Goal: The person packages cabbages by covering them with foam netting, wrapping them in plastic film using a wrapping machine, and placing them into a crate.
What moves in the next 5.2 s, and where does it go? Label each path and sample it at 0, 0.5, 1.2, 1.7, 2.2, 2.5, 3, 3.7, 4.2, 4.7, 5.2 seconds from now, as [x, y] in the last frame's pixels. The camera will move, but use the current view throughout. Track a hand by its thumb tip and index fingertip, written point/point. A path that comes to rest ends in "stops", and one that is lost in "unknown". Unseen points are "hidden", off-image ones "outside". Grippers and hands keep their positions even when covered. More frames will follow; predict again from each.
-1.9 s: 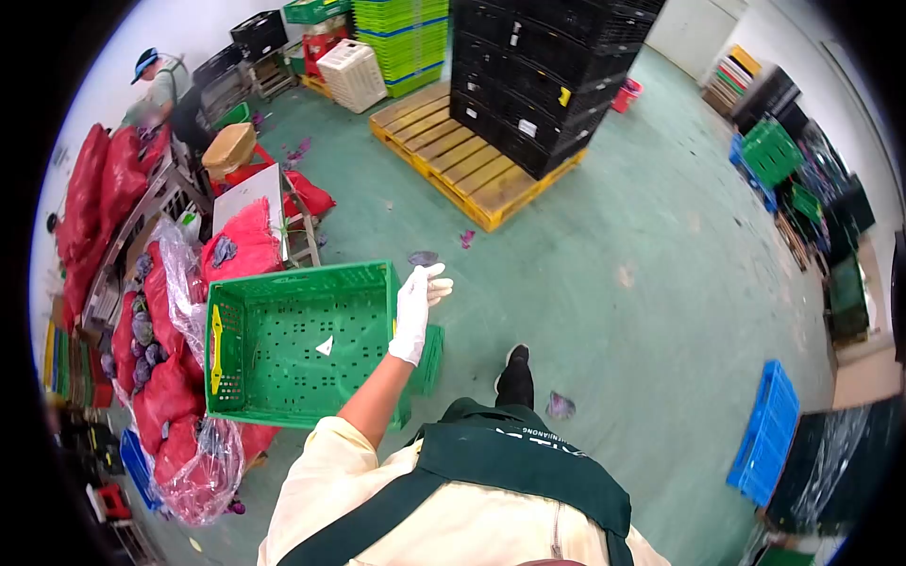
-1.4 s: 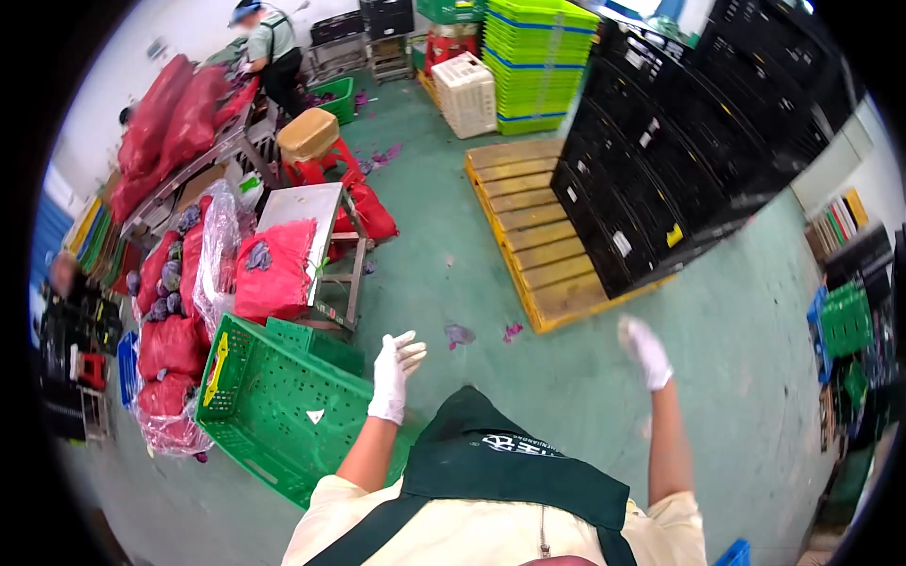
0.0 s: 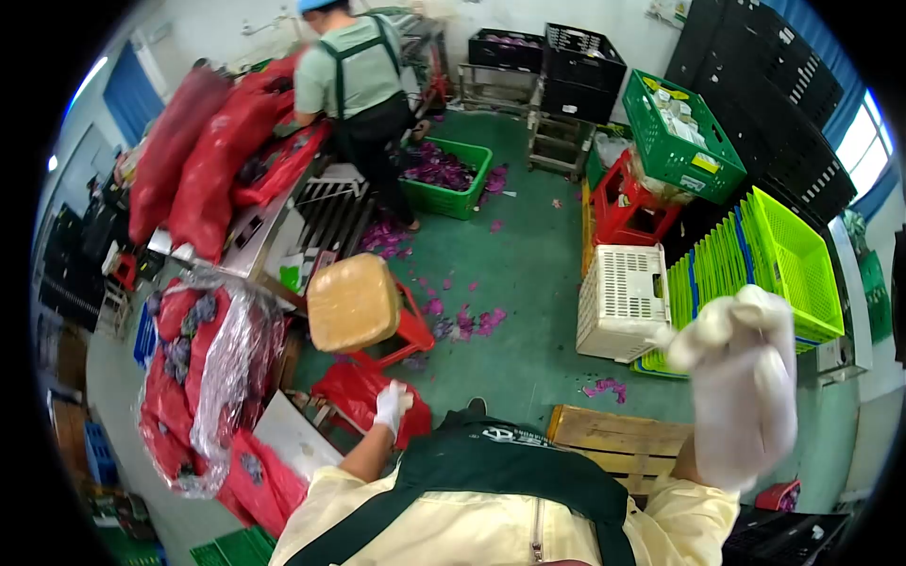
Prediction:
purple cabbage: hidden hidden hidden hidden [331, 42] [331, 42] [331, 42] [332, 36] [331, 41] [343, 42] [362, 35]
left hand: [394, 382]/[405, 387] [460, 209]/[467, 224] [443, 117]/[450, 129] [446, 90]/[454, 100] [443, 43]/[449, 49] [428, 23]/[433, 26] [385, 17]/[383, 19] [342, 34]/[331, 32] [339, 41]/[329, 36] [342, 34]/[331, 45] [355, 30]/[342, 37]
right hand: [760, 369]/[730, 330] [595, 200]/[586, 202] [541, 69]/[536, 74] [536, 11]/[532, 13] outside [464, 7]/[463, 11] [436, 12]/[434, 14] [435, 6]/[434, 8] [431, 10]/[431, 12] [392, 11]/[391, 13] [377, 22]/[372, 24]

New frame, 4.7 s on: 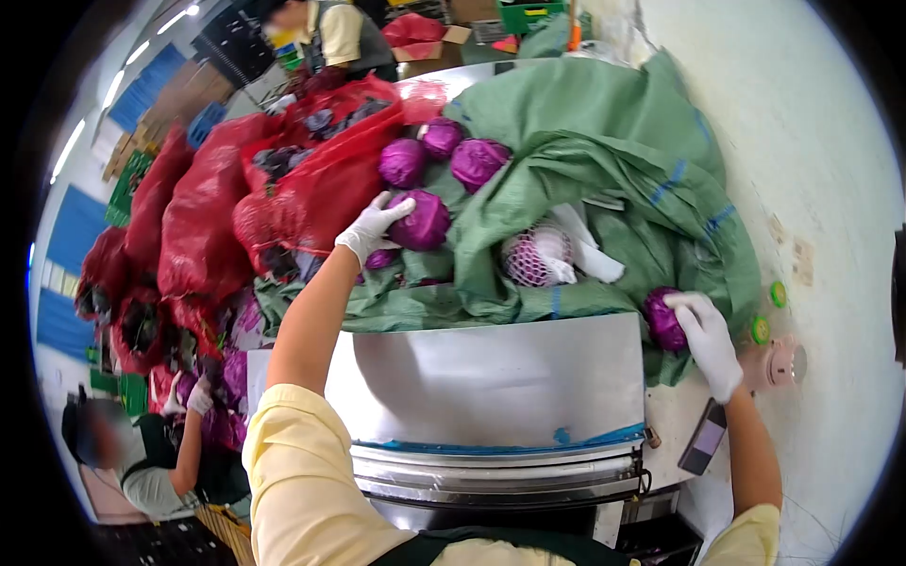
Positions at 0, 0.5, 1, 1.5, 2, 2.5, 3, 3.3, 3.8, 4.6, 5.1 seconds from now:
purple cabbage: [419, 221] [416, 302] [399, 277] [260, 368] [270, 417] [270, 417] [270, 417] [270, 417] [270, 417] [282, 547] [364, 564]
white foam net sleeve: [589, 252] [594, 249] [718, 273] [718, 473] outside outside outside [272, 540] [250, 385] [276, 546] [358, 560]
left hand: [412, 200]/[391, 194] [400, 268]/[387, 227] [399, 259]/[392, 247] [275, 390]/[253, 340] [269, 466]/[233, 437] [353, 565]/[353, 546] [311, 540]/[306, 536] [288, 532]/[303, 525] [230, 405]/[235, 400] unknown
right hand: [681, 314]/[673, 305] [611, 253]/[605, 233] [761, 324]/[750, 290] [774, 414]/[757, 376] outside/[420, 559] outside [315, 552]/[316, 539] [287, 516]/[294, 509] [263, 373]/[272, 365] [283, 533]/[287, 532] outside/[461, 560]

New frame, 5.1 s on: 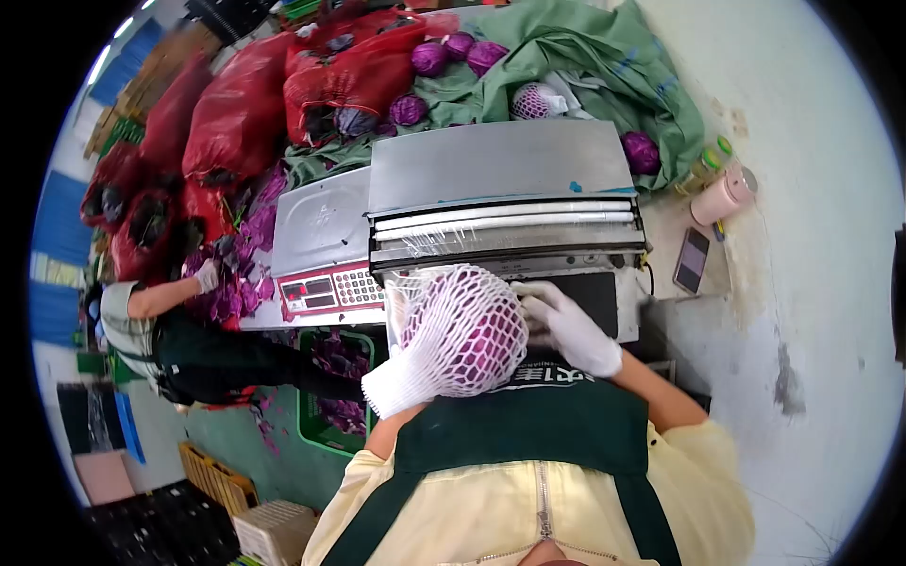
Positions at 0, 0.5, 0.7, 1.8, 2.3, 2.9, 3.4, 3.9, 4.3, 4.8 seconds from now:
purple cabbage: [421, 271] [577, 201] [537, 138] [491, 153] [485, 157] [507, 164] [502, 157] [502, 157] [502, 136] [533, 306]
white foam net sleeve: [414, 269] [575, 192] [543, 158] [494, 161] [486, 159] [511, 166] [505, 161] [505, 161] [502, 134] [533, 307]
clear plastic film sheet: hidden hidden hidden hidden hidden hidden [510, 228] [505, 136] [503, 145] [531, 292]
right hand: [525, 299]/[510, 291] [629, 164]/[592, 132] [550, 131]/[545, 87] [492, 119]/[489, 117] [484, 113]/[492, 123] [532, 124]/[515, 131] [614, 223]/[587, 209] [628, 96]/[628, 98] [535, 153]/[518, 100] [574, 307]/[554, 301]

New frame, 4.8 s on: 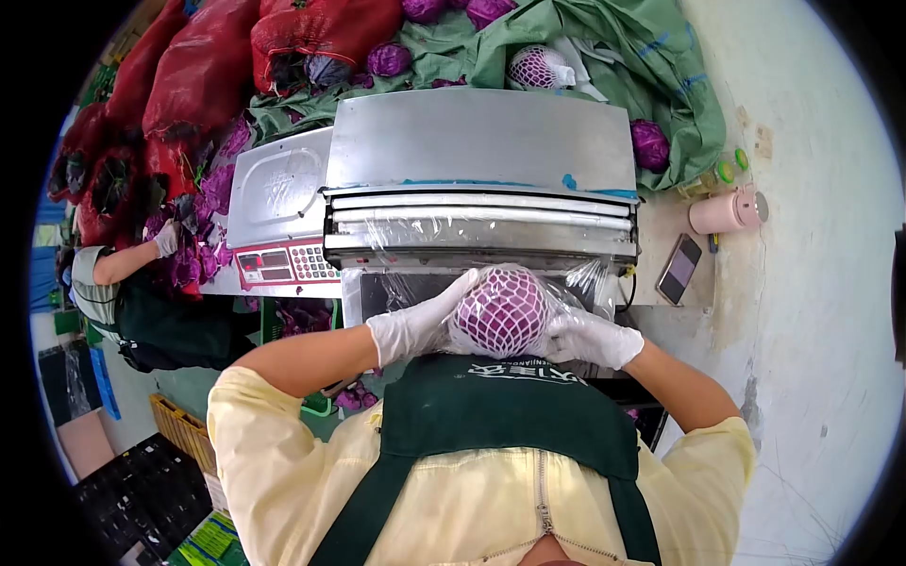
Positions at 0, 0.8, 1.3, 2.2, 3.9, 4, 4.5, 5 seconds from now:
purple cabbage: [501, 311] [509, 367] [440, 409] [591, 485] hidden hidden hidden hidden
white foam net sleeve: [501, 311] [508, 366] [439, 409] [590, 485] hidden hidden hidden hidden
clear plastic film sheet: [501, 300] [509, 373] [446, 414] [600, 493] hidden hidden hidden hidden
left hand: [476, 271]/[503, 302] [426, 366]/[433, 379] [474, 346]/[484, 345] [619, 474]/[613, 460] [550, 529]/[550, 523] [542, 526]/[546, 520] [348, 371]/[366, 344] [340, 69]/[346, 62]
right hand: [547, 325]/[526, 309] [582, 364]/[575, 374] [497, 394]/[475, 376] [623, 505]/[617, 476] outside outside [615, 380]/[626, 365] [648, 311]/[647, 307]

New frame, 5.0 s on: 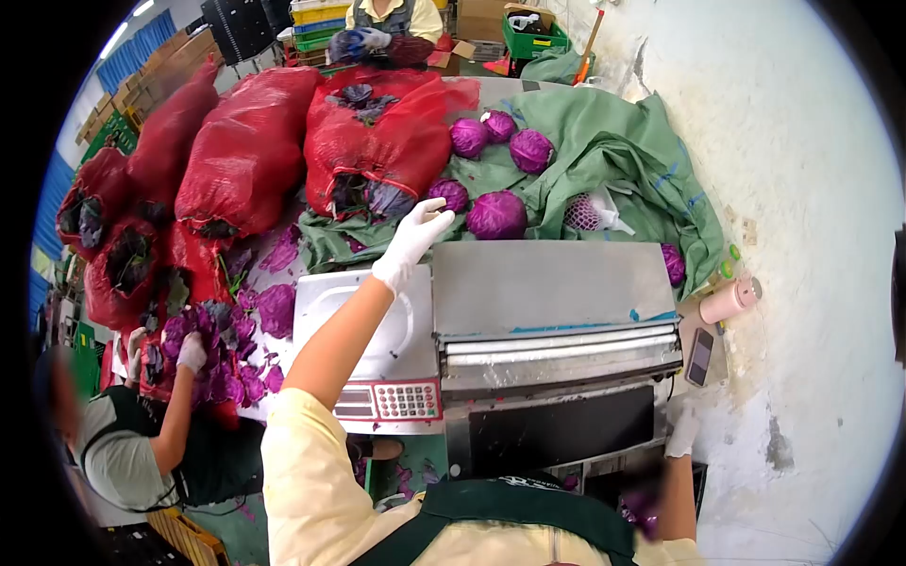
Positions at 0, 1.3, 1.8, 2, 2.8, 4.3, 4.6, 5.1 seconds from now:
large purple cabbage: [497, 218] [559, 271] [567, 282] [568, 280] [602, 301] [548, 284] [583, 359] [594, 458]
white foam net sleeve: hidden [637, 209] [620, 217] [620, 215] [646, 421] [540, 258] [567, 356] [603, 424]
left hand: [451, 214]/[443, 204] [532, 240]/[533, 230] [562, 255]/[549, 237] [559, 250]/[548, 236] [626, 369]/[623, 353] [512, 266]/[509, 271] [519, 312]/[556, 313] [545, 384]/[568, 378]
right hand: [690, 396]/[687, 393] [587, 228]/[576, 229] [603, 195]/[600, 196] [603, 191]/[598, 186] [649, 369]/[634, 358] [584, 252]/[567, 249] [624, 306]/[607, 302] [665, 395]/[622, 390]

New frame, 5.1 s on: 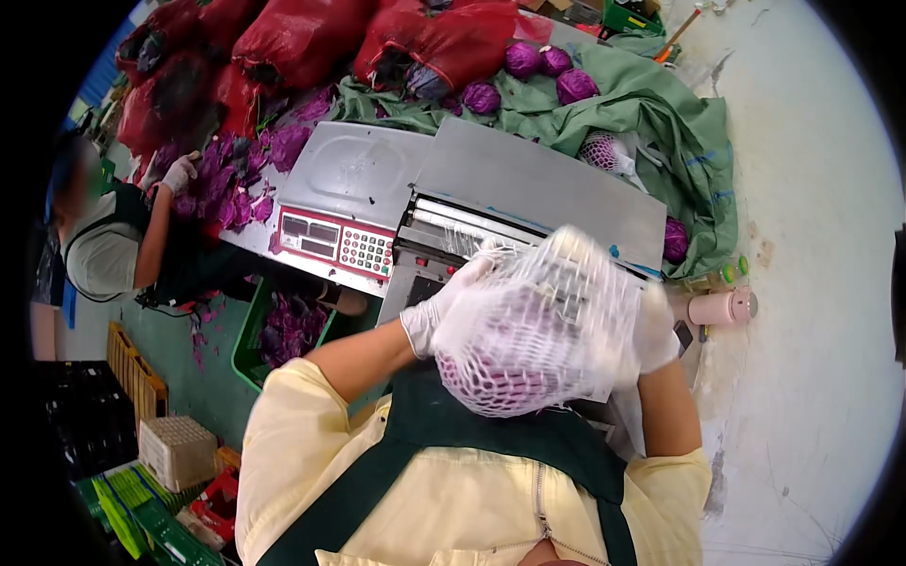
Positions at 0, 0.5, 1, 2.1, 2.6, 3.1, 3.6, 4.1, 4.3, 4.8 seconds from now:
large purple cabbage: [510, 350] [496, 236] [626, 182] [563, 199] [565, 197] [565, 197] [584, 193] [529, 353] [528, 361] [513, 402]
white foam net sleeve: [535, 323] [497, 235] [621, 179] [561, 204] [564, 198] [564, 198] [582, 195] [528, 354] [527, 362] [511, 402]
clear plastic film sheet: hidden hidden hidden hidden [545, 265] [595, 204] [584, 196] [536, 336] [531, 357] [520, 403]
left hand: [491, 254]/[518, 266] [427, 198]/[474, 183] [598, 223]/[578, 160] [562, 164]/[553, 145] [445, 230]/[484, 215] [482, 156]/[484, 134] [573, 165]/[563, 159] [520, 300]/[521, 349] [462, 360]/[461, 356] [418, 360]/[428, 364]
right hand: [606, 300]/[566, 291] [558, 301]/[569, 227] [638, 200]/[626, 167] [611, 173]/[584, 162] [636, 294]/[626, 277] [714, 228]/[713, 227] [600, 239]/[617, 163] [575, 372]/[550, 362] [586, 376]/[555, 378] [602, 410]/[588, 423]

